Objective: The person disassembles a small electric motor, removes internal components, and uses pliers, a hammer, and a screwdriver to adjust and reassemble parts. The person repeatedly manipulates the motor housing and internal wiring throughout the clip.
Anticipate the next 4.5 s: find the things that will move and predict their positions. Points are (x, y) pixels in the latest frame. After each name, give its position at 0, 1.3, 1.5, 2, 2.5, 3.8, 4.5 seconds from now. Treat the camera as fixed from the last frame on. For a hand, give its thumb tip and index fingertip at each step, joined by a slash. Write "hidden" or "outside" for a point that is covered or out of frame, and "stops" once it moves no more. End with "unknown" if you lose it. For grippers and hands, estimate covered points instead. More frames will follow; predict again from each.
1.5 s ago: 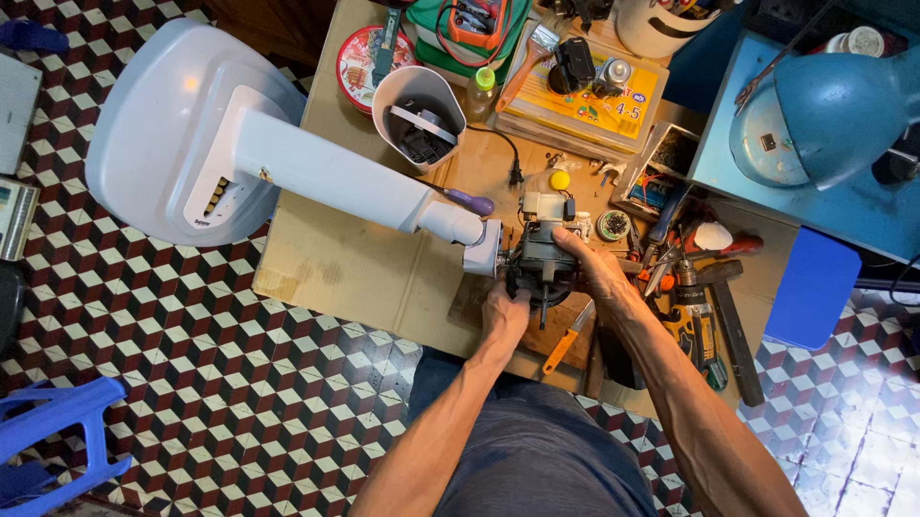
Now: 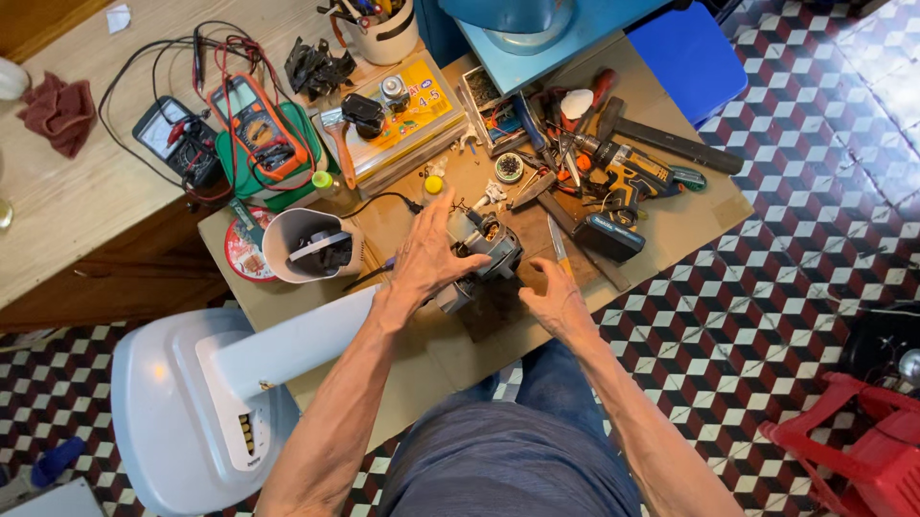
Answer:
small electric fan motor: (486, 253) (482, 237) (485, 236) (485, 238) (485, 239) (487, 231) (489, 233)
left hand: (483, 263)/(444, 185) (470, 244)/(457, 184) (474, 245)/(461, 182) (475, 250)/(458, 183) (473, 254)/(464, 187) (483, 245)/(467, 175) (482, 249)/(465, 179)
right hand: (523, 288)/(534, 260) (517, 280)/(521, 264) (516, 277)/(520, 266) (514, 277)/(515, 269) (510, 277)/(513, 272) (539, 275)/(528, 284) (524, 276)/(520, 274)

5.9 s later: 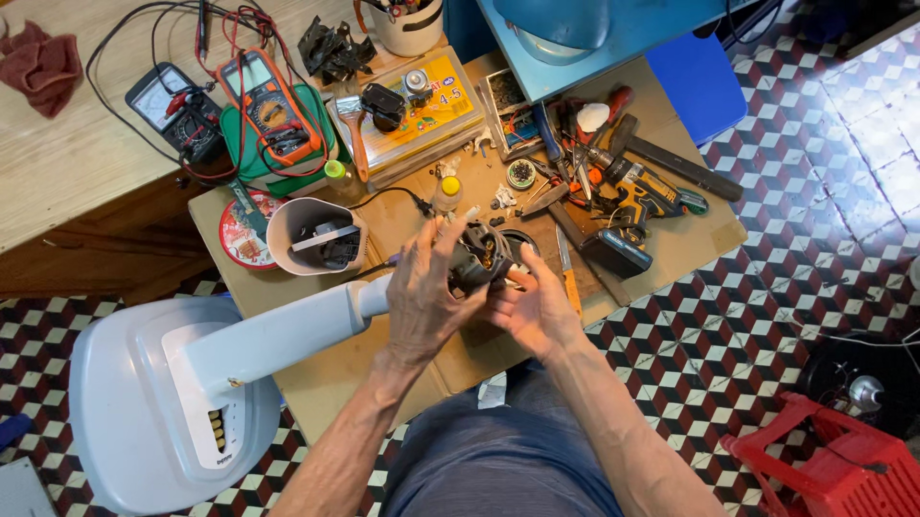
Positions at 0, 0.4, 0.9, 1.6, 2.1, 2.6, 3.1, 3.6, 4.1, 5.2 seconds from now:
small electric fan motor: (471, 258) (479, 281) (498, 316) (508, 324) (514, 334) (501, 348) (519, 303) (492, 300) (508, 296) (476, 306)
pale blue fan stand with base: (223, 362) (223, 362) (223, 362) (223, 362) (223, 362) (236, 356) (227, 344) (184, 321) (200, 363) (226, 358)
left hand: (481, 284)/(457, 221) (518, 329)/(506, 298) (459, 351)/(482, 327) (489, 329)/(508, 327) (499, 334)/(503, 321) (492, 356)/(483, 311) (511, 314)/(493, 298) (485, 302)/(505, 299) (503, 300)/(509, 303) (473, 299)/(460, 276)
right hand: (528, 252)/(490, 265) (514, 242)/(482, 261) (512, 272)/(490, 280) (517, 277)/(491, 291) (507, 271)/(504, 283) (372, 354)/(322, 300) (350, 316)/(366, 312) (328, 320)/(313, 280) (332, 349)/(336, 323) (451, 174)/(442, 149)

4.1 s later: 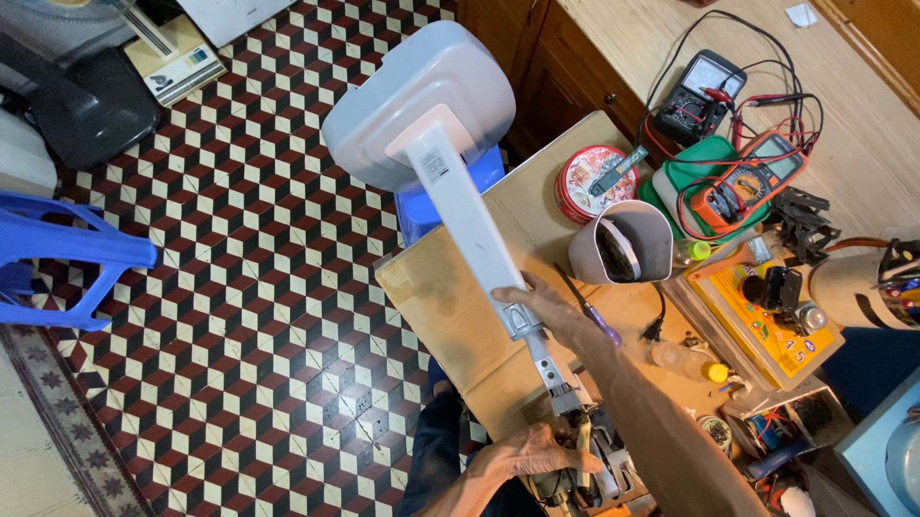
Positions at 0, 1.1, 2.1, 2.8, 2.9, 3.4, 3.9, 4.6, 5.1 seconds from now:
small electric fan motor: (592, 467) (572, 432) (587, 438) (580, 436) (578, 438) (578, 449) (584, 453) (578, 444) (580, 444)
small wooden-handled hammer: (651, 480) (651, 480) (651, 480) (651, 480) (651, 480) (664, 484) (715, 484) (665, 466) (655, 457)
round metal can with scraps: (651, 455) (651, 455) (630, 417) stops
left hand: (594, 468)/(577, 462) (586, 433)/(591, 401) (596, 438)/(586, 424) (594, 447)/(573, 419) (594, 450)/(574, 420) (597, 466)/(573, 425) (602, 473)/(588, 446) (599, 469)/(589, 431) (601, 468)/(589, 433)
right hand: (495, 294)/(504, 278) (749, 404)/(770, 387) (654, 447)/(661, 422) outside outside (652, 483)/(670, 500) (700, 485)/(699, 479) (642, 479)/(669, 461) (638, 475)/(656, 456)

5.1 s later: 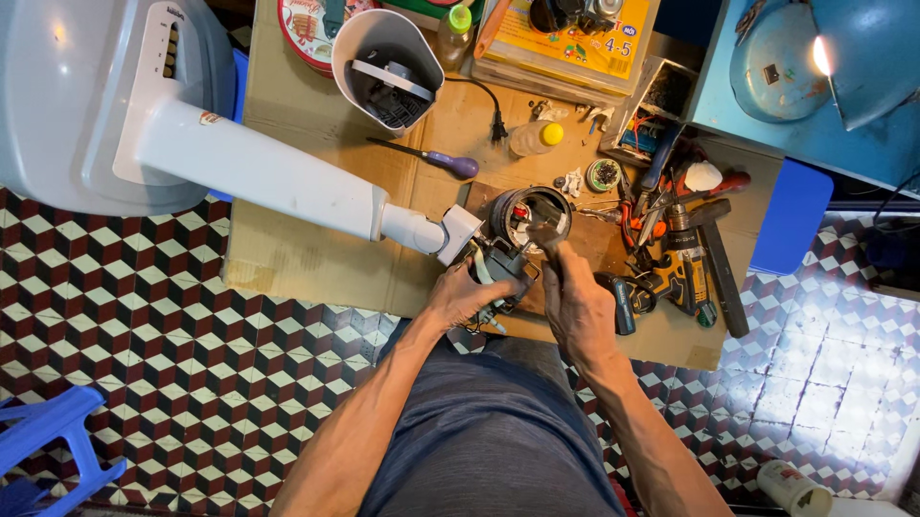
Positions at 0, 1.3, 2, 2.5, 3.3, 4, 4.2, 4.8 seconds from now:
small wooden-handled hammer: (551, 244) (607, 223) stops
red-handled pliers: (632, 218) (632, 218) (632, 218) (632, 218) (632, 218) (623, 204) (621, 200) (681, 223)
left hand: (519, 288)/(503, 260) (522, 287)/(510, 261) (526, 288)/(502, 264) (521, 288)/(496, 273) (515, 282)/(496, 275) (500, 283)/(481, 266) (496, 286)/(479, 269) (489, 261)/(473, 259)
right hand: (550, 269)/(555, 241) (560, 216)/(540, 221) (545, 211)/(541, 230) (540, 236)/(540, 251) (545, 200)/(535, 227) (625, 206)/(631, 199) (612, 205)/(623, 194) (696, 213)/(713, 201)

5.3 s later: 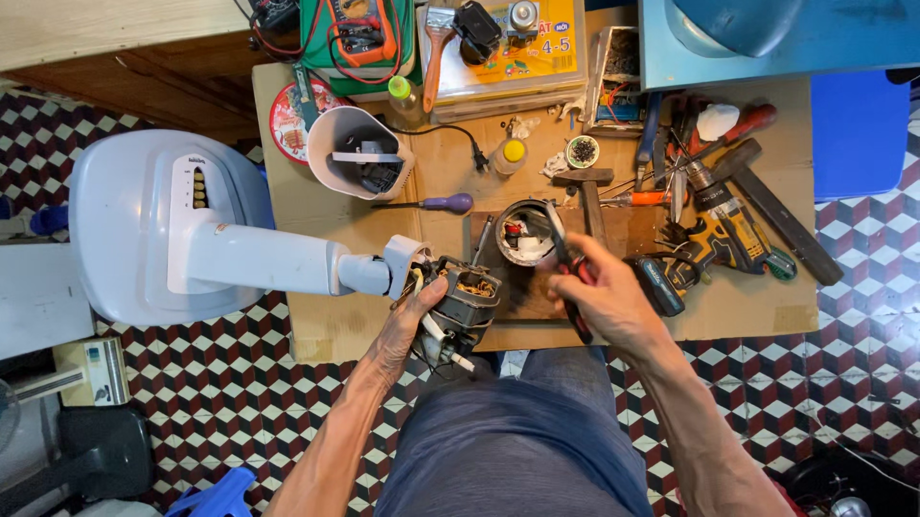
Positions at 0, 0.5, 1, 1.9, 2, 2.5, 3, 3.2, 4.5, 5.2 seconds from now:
small electric fan motor: (460, 306) (453, 309) (455, 308) (437, 323) (439, 322) (445, 322) (464, 309) (462, 308) (447, 320) (468, 308)
red-handled pliers: (569, 261) (512, 309) (573, 275) (489, 267) (489, 270) (491, 274) (502, 267) (534, 260) (502, 273) (521, 268)
left hand: (437, 285)/(456, 284) (432, 284)/(459, 283) (430, 290)/(457, 284) (405, 299)/(437, 305) (406, 303)/(437, 308) (421, 307)/(444, 303) (472, 304)/(475, 295) (465, 299)/(469, 282) (437, 314)/(449, 307) (473, 304)/(474, 287)
right hand: (551, 278)/(546, 246) (520, 331)/(504, 288) (556, 292)/(561, 262) (506, 288)/(480, 248) (504, 290)/(478, 248) (507, 293)/(505, 277) (516, 276)/(538, 292) (543, 280)/(561, 293) (493, 289)/(496, 277) (527, 285)/(551, 285)

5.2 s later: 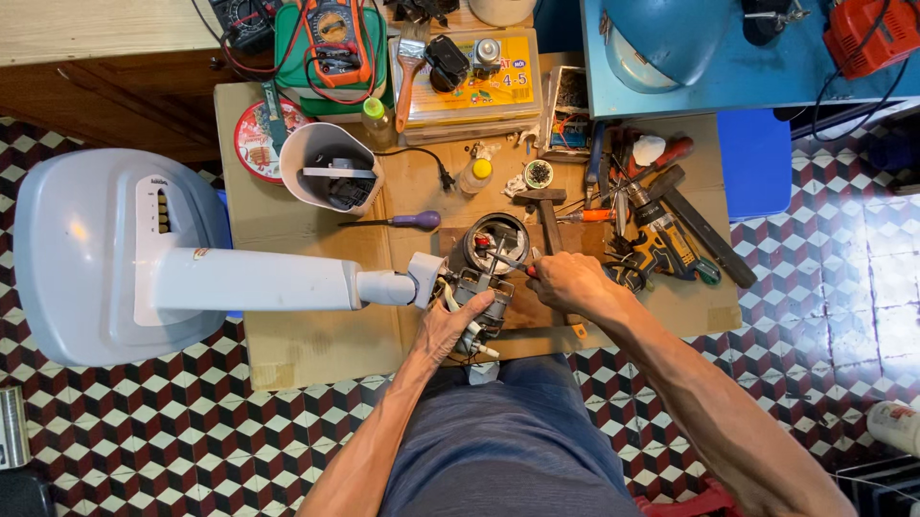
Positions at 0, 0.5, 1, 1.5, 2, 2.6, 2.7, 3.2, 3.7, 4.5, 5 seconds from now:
small electric fan motor: (477, 306) (476, 302) (478, 298) (480, 304) (482, 307) (478, 307) (479, 306) (479, 328) (480, 314) (478, 314) (470, 326)
small wooden-handled hammer: (549, 224) (549, 224) (549, 224) (554, 211) (562, 214) (549, 305) (527, 302) (546, 216) (533, 223) (570, 278) (524, 294)
red-handled pliers: (523, 267) (596, 231) (584, 203) stops
round metal can with scraps: (496, 243) (496, 243) (496, 243) (496, 243) (496, 243) (496, 243) (496, 243) (505, 253) (528, 271) (509, 262) (509, 262)
left hand: (486, 299)/(479, 288) (487, 292)/(477, 283) (489, 290)/(481, 283) (490, 298)/(479, 291) (495, 299)/(482, 289) (490, 296)/(482, 288) (490, 296)/(483, 290) (495, 315)/(482, 301) (492, 301)/(486, 297) (485, 310)/(480, 304) (480, 317)/(480, 311)
right hand: (527, 284)/(547, 284) (587, 241)/(606, 245) (508, 253)/(501, 254) (559, 235)/(563, 235) (563, 241)/(575, 226) (555, 336)/(561, 340) (535, 329)/(542, 339) (553, 236)/(563, 248) (544, 231)/(552, 240) (556, 303)/(563, 296) (517, 317)/(527, 293)

